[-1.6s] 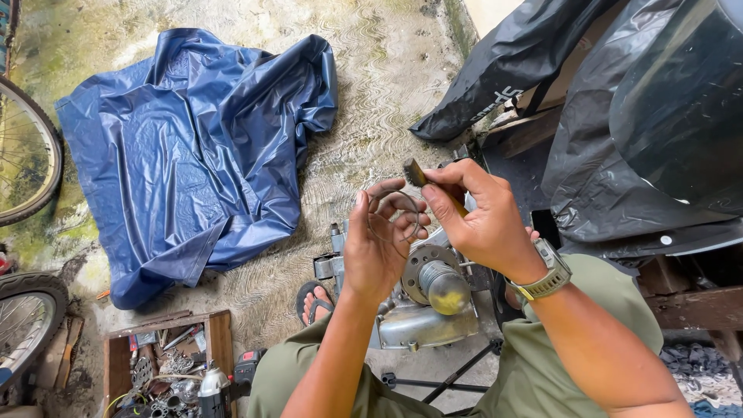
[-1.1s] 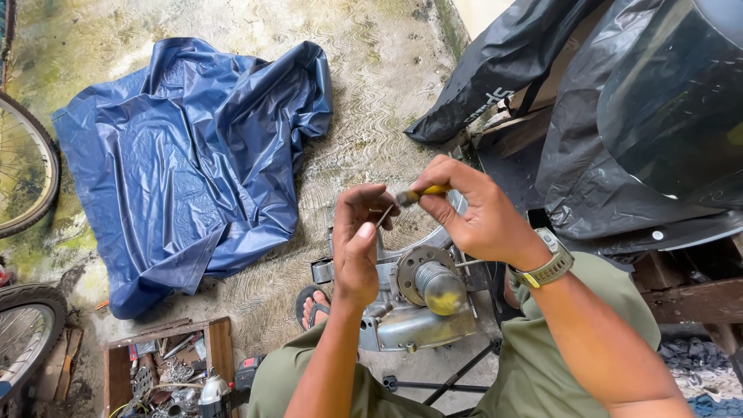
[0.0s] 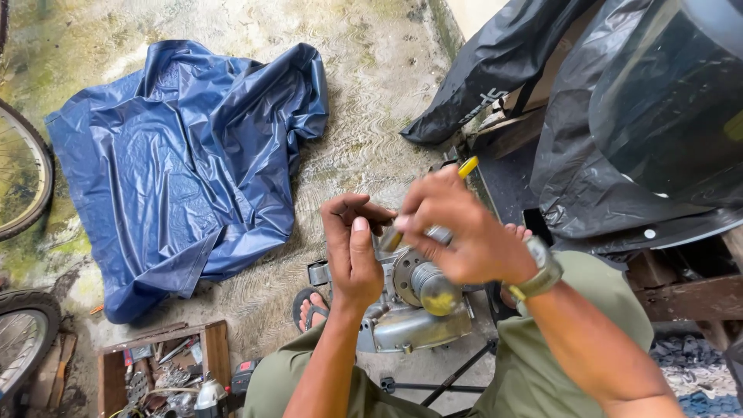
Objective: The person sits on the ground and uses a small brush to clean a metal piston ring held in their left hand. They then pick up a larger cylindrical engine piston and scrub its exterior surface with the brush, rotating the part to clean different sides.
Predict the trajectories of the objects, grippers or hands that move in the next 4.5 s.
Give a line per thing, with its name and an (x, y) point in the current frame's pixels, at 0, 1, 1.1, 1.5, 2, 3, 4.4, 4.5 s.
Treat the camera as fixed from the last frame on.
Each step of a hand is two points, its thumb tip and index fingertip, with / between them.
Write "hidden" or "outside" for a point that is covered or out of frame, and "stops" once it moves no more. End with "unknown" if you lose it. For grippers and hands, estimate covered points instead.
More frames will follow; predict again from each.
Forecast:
thin metal piston ring: (376, 229) (379, 228) (377, 233) (378, 238) (365, 237) (386, 226) (388, 221) (389, 219)
small yellow-handled wire brush: (427, 206) (440, 195) (438, 204) (428, 213) (438, 193) (433, 214) (428, 201) (425, 199)
left hand: (357, 221)/(368, 200) (366, 227)/(364, 204) (359, 226)/(361, 203) (357, 226)/(355, 201) (345, 217)/(349, 194) (321, 228)/(374, 187) (338, 210)/(387, 186) (345, 210)/(387, 192)
right hand: (399, 236)/(417, 242) (417, 217)/(423, 215) (409, 234)/(419, 232) (397, 248)/(413, 244) (429, 200)/(426, 193) (415, 213)/(418, 219) (423, 204)/(421, 188) (419, 200)/(417, 193)

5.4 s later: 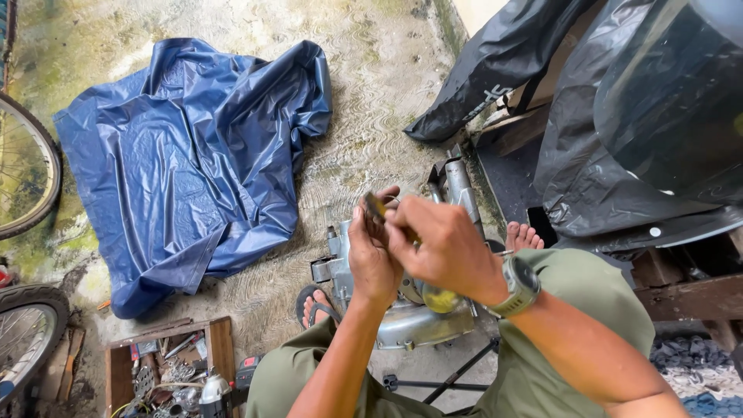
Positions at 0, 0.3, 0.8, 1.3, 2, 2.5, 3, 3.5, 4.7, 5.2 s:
thin metal piston ring: (374, 224) (388, 219) (390, 202) (390, 188) (396, 195) stops
small yellow-handled wire brush: (402, 230) (426, 204) (416, 209) (432, 186) (442, 198) (440, 201) (439, 203) (441, 203) (431, 209) (429, 206)
left hand: (356, 211)/(394, 189) (353, 206)/(382, 196) (377, 209)/(378, 200) (376, 208)/(387, 192) (380, 208)/(388, 200) (378, 210)/(388, 205) stops
right hand: (389, 226)/(398, 233) (412, 195)/(421, 203) (404, 205)/(408, 207) (415, 182)/(418, 188) (411, 194)/(413, 197) (408, 199)/(413, 204) (406, 201)/(410, 207) (409, 206)/(414, 211) (400, 206)/(404, 210) (400, 203)/(404, 206)

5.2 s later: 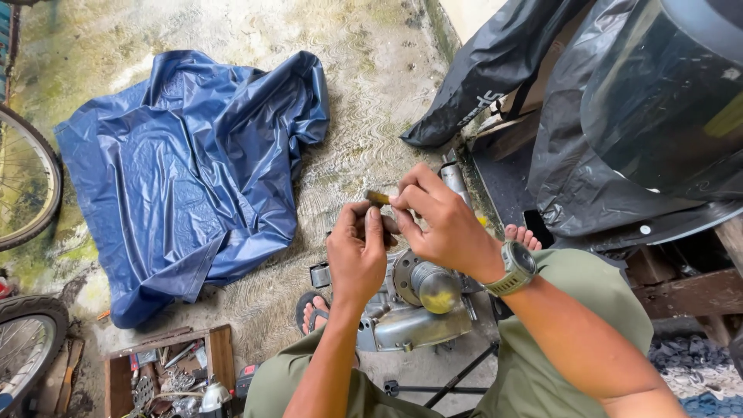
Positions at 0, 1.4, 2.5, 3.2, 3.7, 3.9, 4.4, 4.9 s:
thin metal piston ring: (391, 204) (429, 276) (435, 280) (433, 272) (430, 274) (431, 275) (429, 271) (427, 278)
small yellow-handled wire brush: (424, 209) (494, 283) (477, 296) (468, 296) (467, 298) (467, 298) (470, 257) (473, 278)
left hand: (371, 211)/(382, 209) (414, 292)/(413, 277) (424, 296)/(421, 276) (413, 290)/(411, 275) (410, 292)/(408, 277) (410, 292)/(407, 278) (404, 288)/(405, 269) (398, 287)/(406, 280)
right hand: (395, 206)/(399, 209) (464, 278)/(464, 268) (451, 295)/(457, 299) (439, 289)/(446, 294) (435, 289)/(442, 295) (436, 290)/(443, 296) (458, 252)/(458, 234) (452, 260)/(455, 241)

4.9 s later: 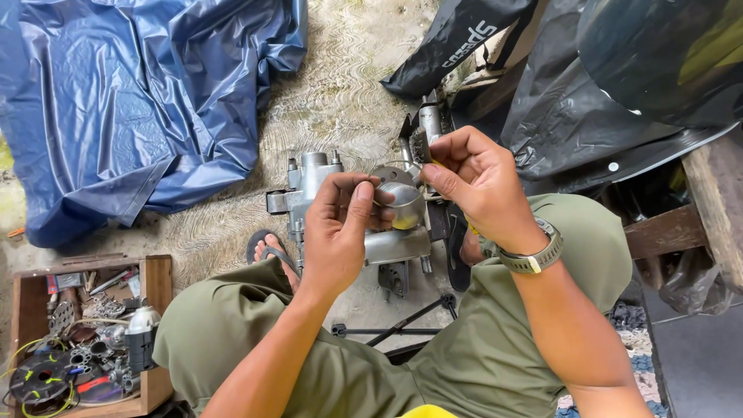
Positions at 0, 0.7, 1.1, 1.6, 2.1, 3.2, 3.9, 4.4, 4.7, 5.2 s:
thin metal piston ring: (398, 183) (423, 164) (421, 158) (417, 154) (435, 162) (465, 127) (437, 152) (416, 171) (434, 161) (417, 172)
small yellow-handled wire brush: (447, 188) (481, 209) (467, 205) (466, 182) (480, 185) (490, 171) (471, 176) (471, 198) (492, 201) (476, 207)
cylindrical metal engine piston: (401, 206) (401, 206) (401, 206) (401, 206) (401, 206) (397, 198) (379, 182) (397, 201) (394, 199) (401, 195)
left hand: (366, 188)/(374, 184) (394, 163)/(403, 159) (389, 162)/(398, 157) (383, 162)/(391, 160) (398, 163)/(404, 178) (399, 228)/(402, 168) (381, 190)/(371, 143) (396, 192)/(399, 146) (392, 202)/(396, 141) (425, 205)/(383, 127)
right hand: (427, 166)/(432, 149) (454, 197)/(442, 166) (432, 184)/(425, 152) (446, 175)/(431, 162) (455, 165)/(445, 180) (458, 154)/(451, 162) (442, 159)/(436, 180) (445, 179)/(432, 178) (461, 168)/(455, 162) (441, 173)/(437, 167)

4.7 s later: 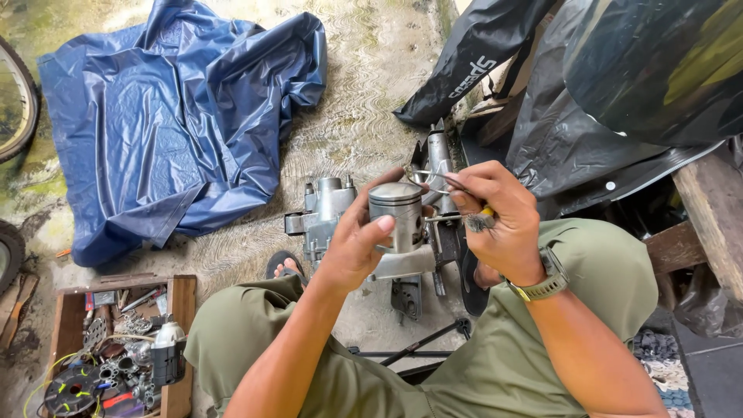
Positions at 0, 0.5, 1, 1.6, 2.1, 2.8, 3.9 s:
thin metal piston ring: (430, 181) (414, 190) (399, 189) (403, 179) (411, 176) (416, 174) (410, 172)
small yellow-handled wire brush: (483, 216) (468, 221) (456, 224) (460, 205) (474, 196) (468, 201) (468, 200)
cylindrical metal engine piston: (396, 216) (401, 211) (393, 205) (400, 192) (407, 190) (414, 183) (408, 182)
left hand: (392, 218)/(398, 164) (422, 220)/(384, 152) (424, 216)/(383, 171) (426, 208)/(387, 153) (428, 214)/(383, 135) (405, 189)/(396, 139) (408, 192)/(389, 141)
right hand: (453, 187)/(448, 181) (436, 191)/(432, 186) (427, 200)/(415, 191) (417, 189)/(420, 158) (431, 187)/(431, 153) (423, 189)/(427, 150) (421, 188)/(433, 148)

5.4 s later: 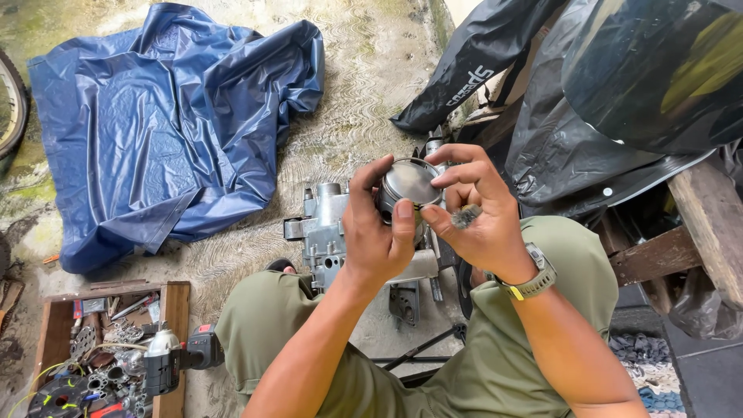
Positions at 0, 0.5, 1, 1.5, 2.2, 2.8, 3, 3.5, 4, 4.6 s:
small yellow-handled wire brush: (466, 216) (472, 221) (466, 224) (472, 222) (466, 208) (457, 202) (455, 200) (454, 205) (451, 202) (487, 187)
cylindrical metal engine piston: (409, 192) (415, 193) (413, 192) (415, 190) (411, 188) (404, 185) (405, 186) (409, 182) (406, 179) (389, 184)
left hand: (402, 203)/(385, 158) (412, 205)/(390, 158) (404, 201)/(389, 155) (399, 203)/(386, 158) (379, 193)/(386, 158) (370, 184)/(379, 156) (368, 185)/(377, 157) (377, 186)/(374, 151) (374, 185)/(378, 153) (369, 172)/(368, 141)
right hand: (425, 204)/(437, 182) (429, 204)/(438, 169) (428, 199)/(439, 169) (430, 201)/(438, 169) (427, 188)/(434, 162) (426, 187)/(422, 161) (430, 191)/(425, 165) (433, 185)/(435, 154) (437, 180)/(430, 151) (464, 162)/(451, 151)

